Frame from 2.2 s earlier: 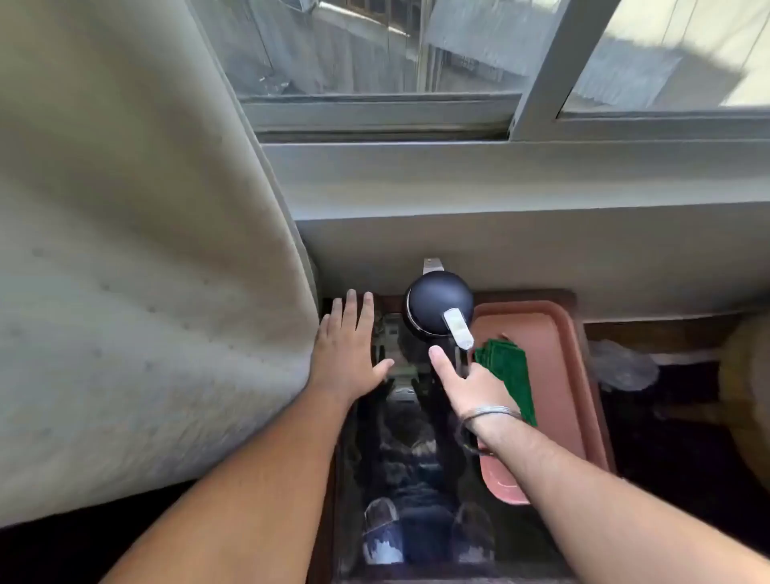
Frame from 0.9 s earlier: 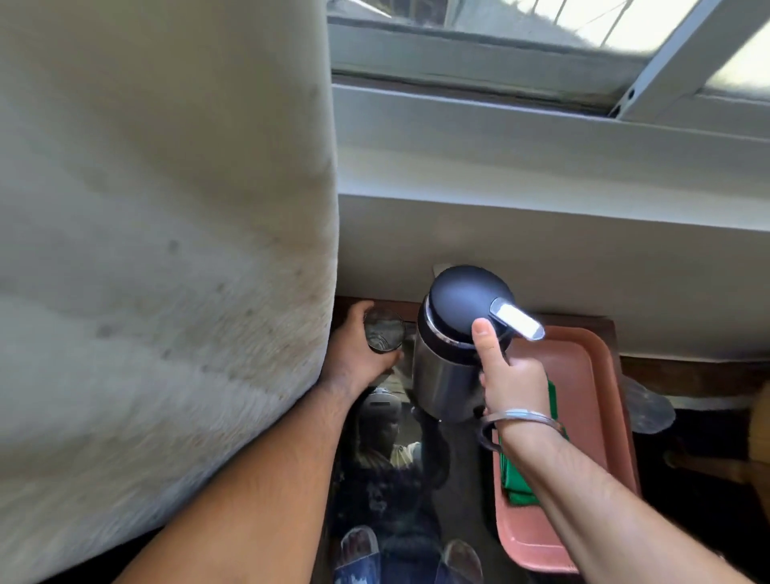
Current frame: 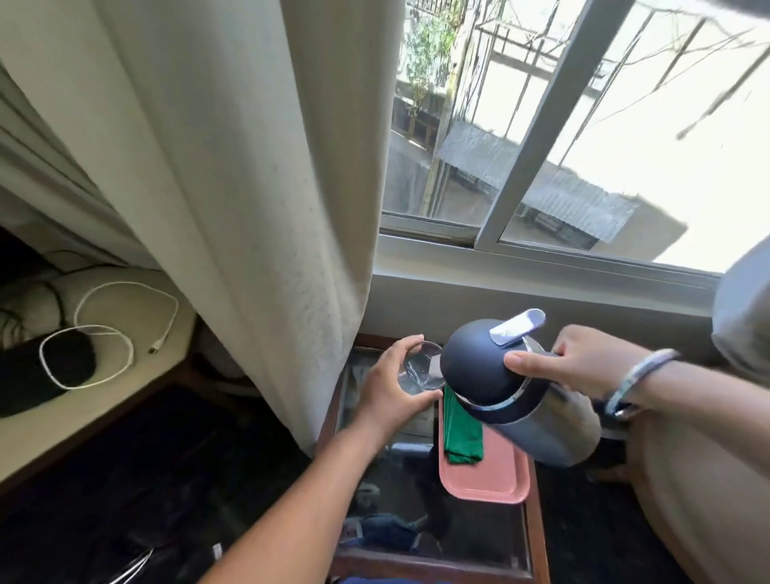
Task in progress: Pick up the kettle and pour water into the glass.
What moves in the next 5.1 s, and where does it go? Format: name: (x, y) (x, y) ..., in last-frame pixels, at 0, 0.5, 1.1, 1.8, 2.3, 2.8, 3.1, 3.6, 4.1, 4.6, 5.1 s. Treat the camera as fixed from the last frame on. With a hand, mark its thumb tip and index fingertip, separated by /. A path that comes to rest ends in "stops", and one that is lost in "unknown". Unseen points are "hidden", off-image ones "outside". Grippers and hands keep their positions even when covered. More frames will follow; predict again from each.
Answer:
steel kettle with black lid: (520, 393) (543, 371) (564, 338) (563, 334) (573, 326) (583, 322) (581, 318) (575, 318) (582, 314) (586, 313) (578, 315)
clear drinking glass: (420, 367) (430, 372) (446, 361) (441, 360) (448, 358) (455, 357) (456, 356) (452, 355) (458, 351) stops
left hand: (438, 394)/(419, 340) (450, 398)/(431, 344) (467, 389)/(442, 332) (472, 388)/(443, 332) (473, 388)/(443, 331) (480, 386)/(449, 328) (479, 386)/(449, 329) (479, 383)/(449, 330) (481, 380)/(456, 325) (491, 380)/(462, 328) (488, 375)/(461, 325)
right hand: (504, 363)/(586, 383) (512, 354)/(596, 348) (511, 325)/(606, 307) (493, 335)/(583, 303) (499, 324)/(598, 301) (512, 328)/(617, 291) (514, 335)/(614, 293) (511, 333)/(610, 287) (519, 325)/(615, 283) (522, 329)/(622, 284) (529, 319)/(621, 284)

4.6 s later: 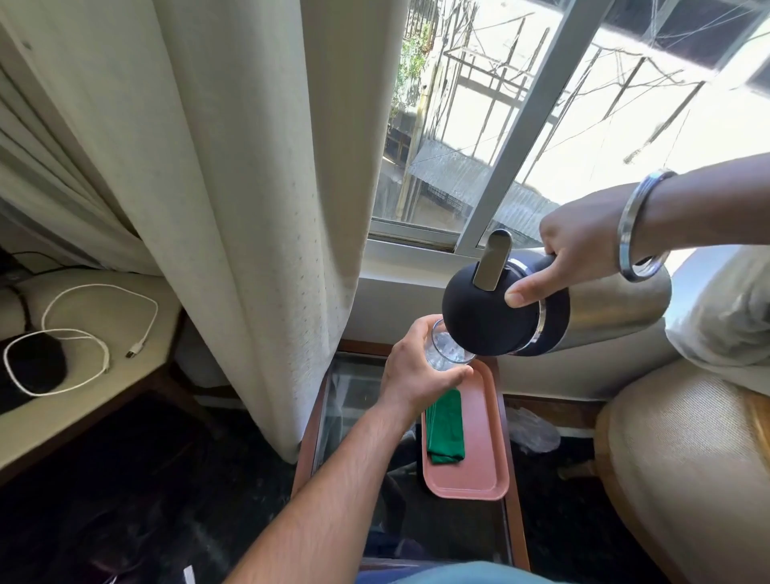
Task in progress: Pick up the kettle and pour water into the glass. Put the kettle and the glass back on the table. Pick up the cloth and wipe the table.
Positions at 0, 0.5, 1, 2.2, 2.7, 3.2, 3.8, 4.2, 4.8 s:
steel kettle with black lid: (555, 303) (548, 305) (515, 347) hidden hidden (417, 503) (421, 517) stops
clear drinking glass: (448, 344) (444, 342) (426, 347) (340, 480) (341, 492) stops
folded green cloth: (444, 425) (444, 425) (444, 425) (444, 425) (444, 425) (444, 425) (444, 425) (444, 414) (378, 402)
left hand: (473, 367)/(445, 321) (470, 364)/(444, 320) (449, 369)/(417, 329) (354, 496)/(335, 461) (353, 506)/(336, 474) (361, 506)/(337, 463) (358, 440)/(349, 411) (361, 437)/(349, 409) (358, 431)/(335, 402)
right hand: (504, 309)/(584, 271) (509, 301)/(583, 272) (523, 310)/(592, 319) unknown

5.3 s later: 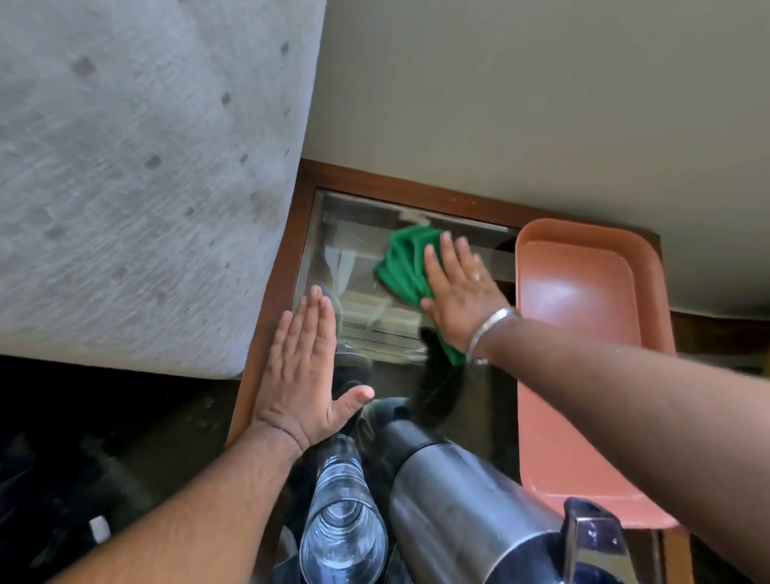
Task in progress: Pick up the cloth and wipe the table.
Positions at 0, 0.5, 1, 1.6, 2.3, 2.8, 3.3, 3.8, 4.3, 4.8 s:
folded green cloth: (423, 279) (459, 241) (413, 258) (459, 238) (424, 227) (428, 259) (423, 229) (423, 232) (406, 320) (568, 262)
left hand: (376, 373)/(324, 295) (376, 373)/(330, 298) (377, 378)/(328, 298) (378, 376)/(328, 297) (380, 382)/(334, 299) (380, 384)/(329, 296) (378, 380)/(327, 295) (379, 379)/(328, 295) (376, 383)/(333, 301) (393, 403)/(348, 297)
right hand: (424, 294)/(430, 242) (441, 255)/(468, 217) (406, 276)/(412, 229) (438, 248)/(463, 212) (391, 218)/(427, 190) (414, 283)/(414, 232) (399, 238)/(415, 192) (404, 238)/(413, 194) (427, 346)/(461, 344) (598, 221)/(594, 225)

